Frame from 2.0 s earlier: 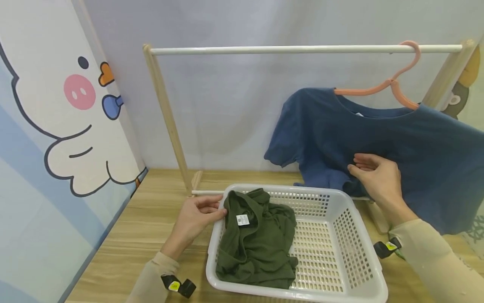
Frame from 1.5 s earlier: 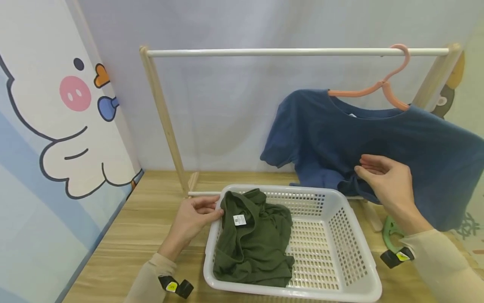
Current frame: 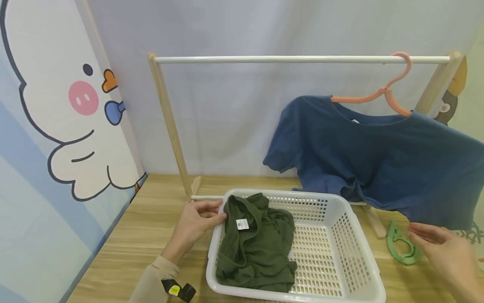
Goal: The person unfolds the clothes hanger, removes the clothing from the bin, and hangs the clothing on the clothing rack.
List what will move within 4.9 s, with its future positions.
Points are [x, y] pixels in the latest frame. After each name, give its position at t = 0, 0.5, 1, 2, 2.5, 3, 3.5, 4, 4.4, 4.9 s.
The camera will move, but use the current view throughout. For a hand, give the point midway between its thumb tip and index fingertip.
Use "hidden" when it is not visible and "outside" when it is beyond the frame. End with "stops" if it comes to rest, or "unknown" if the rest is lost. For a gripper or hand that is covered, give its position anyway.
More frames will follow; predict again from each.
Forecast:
green folding hanger: [401, 247] [401, 247] [402, 247] [402, 251] [391, 247] [381, 232] [374, 179] [329, 178] [321, 181] [319, 184]
left hand: [223, 206] [223, 206] [223, 206] [222, 205] [223, 205] [223, 206] [223, 206] [222, 206] [222, 205] [230, 181]
right hand: [397, 223] [398, 238] [403, 244] [403, 241] [388, 238] [379, 216] [374, 174] [332, 175] [324, 177] [317, 181]

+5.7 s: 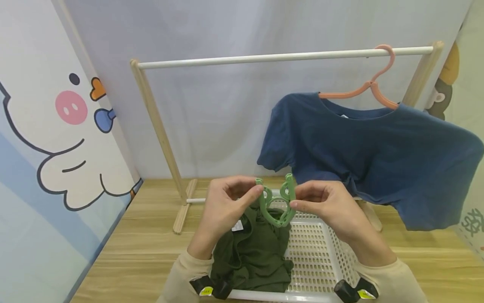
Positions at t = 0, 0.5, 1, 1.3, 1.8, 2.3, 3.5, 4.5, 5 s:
green folding hanger: [278, 210] [281, 219] [275, 213] [277, 204] [277, 190] [285, 188] [272, 174] [275, 176] [274, 172]
left hand: [259, 185] [265, 193] [247, 185] [239, 180] [230, 173] [242, 196] [241, 191] [242, 190] [239, 184]
right hand: [284, 197] [287, 191] [302, 185] [316, 183] [324, 182] [332, 173] [314, 192] [304, 190] [311, 176]

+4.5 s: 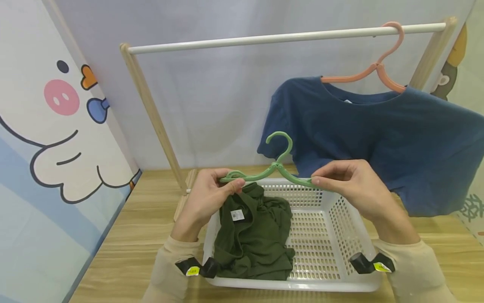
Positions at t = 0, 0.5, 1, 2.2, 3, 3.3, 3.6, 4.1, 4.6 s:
green folding hanger: [276, 166] [275, 162] [261, 152] [258, 157] [249, 147] [253, 149] [263, 155] [278, 165] [273, 161]
left hand: [242, 181] [239, 175] [229, 168] [223, 171] [220, 164] [223, 167] [231, 171] [244, 177] [238, 174]
right hand: [305, 180] [313, 165] [323, 161] [324, 168] [325, 167] [325, 167] [325, 163] [300, 176] [309, 184]

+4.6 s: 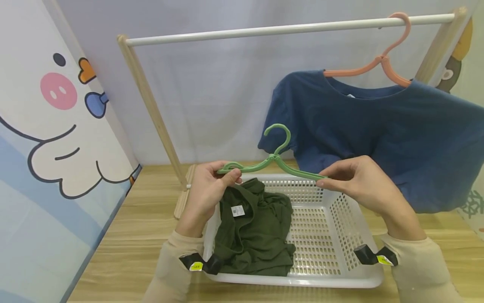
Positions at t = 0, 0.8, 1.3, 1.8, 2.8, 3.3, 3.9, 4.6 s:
green folding hanger: [274, 157] [275, 170] [283, 164] [301, 152] [300, 150] [298, 152] [316, 169] [333, 167]
left hand: [239, 170] [242, 180] [230, 168] [224, 170] [230, 181] [231, 180] [244, 185] [238, 178]
right hand: [311, 180] [317, 185] [324, 181] [338, 175] [337, 174] [338, 161] [312, 170] [327, 167]

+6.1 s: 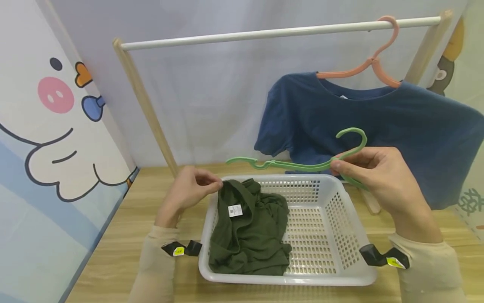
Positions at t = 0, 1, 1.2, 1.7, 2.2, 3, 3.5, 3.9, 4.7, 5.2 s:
green folding hanger: [328, 164] [335, 156] [333, 156] [332, 158] [329, 158] [301, 151] [260, 135] [211, 140] [204, 154] [254, 140]
olive green shirt: [250, 228] [250, 226] [250, 226] [250, 226] [250, 227] [240, 221] [238, 223] [237, 226] [234, 226] [248, 211]
left hand: [220, 183] [218, 178] [216, 200] [218, 231] [212, 231] [197, 185] [188, 186] [194, 194] [191, 192] [195, 175]
right hand: [324, 163] [330, 157] [329, 157] [328, 158] [325, 159] [298, 150] [257, 138] [211, 142] [204, 157] [252, 144]

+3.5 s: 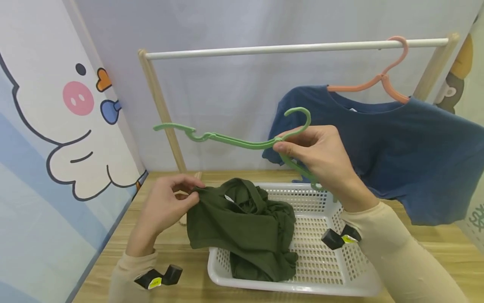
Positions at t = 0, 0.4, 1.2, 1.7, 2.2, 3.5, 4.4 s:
green folding hanger: [272, 143] [225, 146] [217, 159] [266, 147] [287, 139] [283, 156] [331, 172]
olive green shirt: [246, 228] [245, 231] [242, 230] [256, 216] [261, 214] [261, 216] [271, 216]
left hand: [199, 189] [204, 198] [202, 196] [206, 179] [211, 172] [218, 181] [220, 182]
right hand: [269, 145] [225, 148] [216, 162] [264, 151] [283, 145] [281, 158] [324, 174]

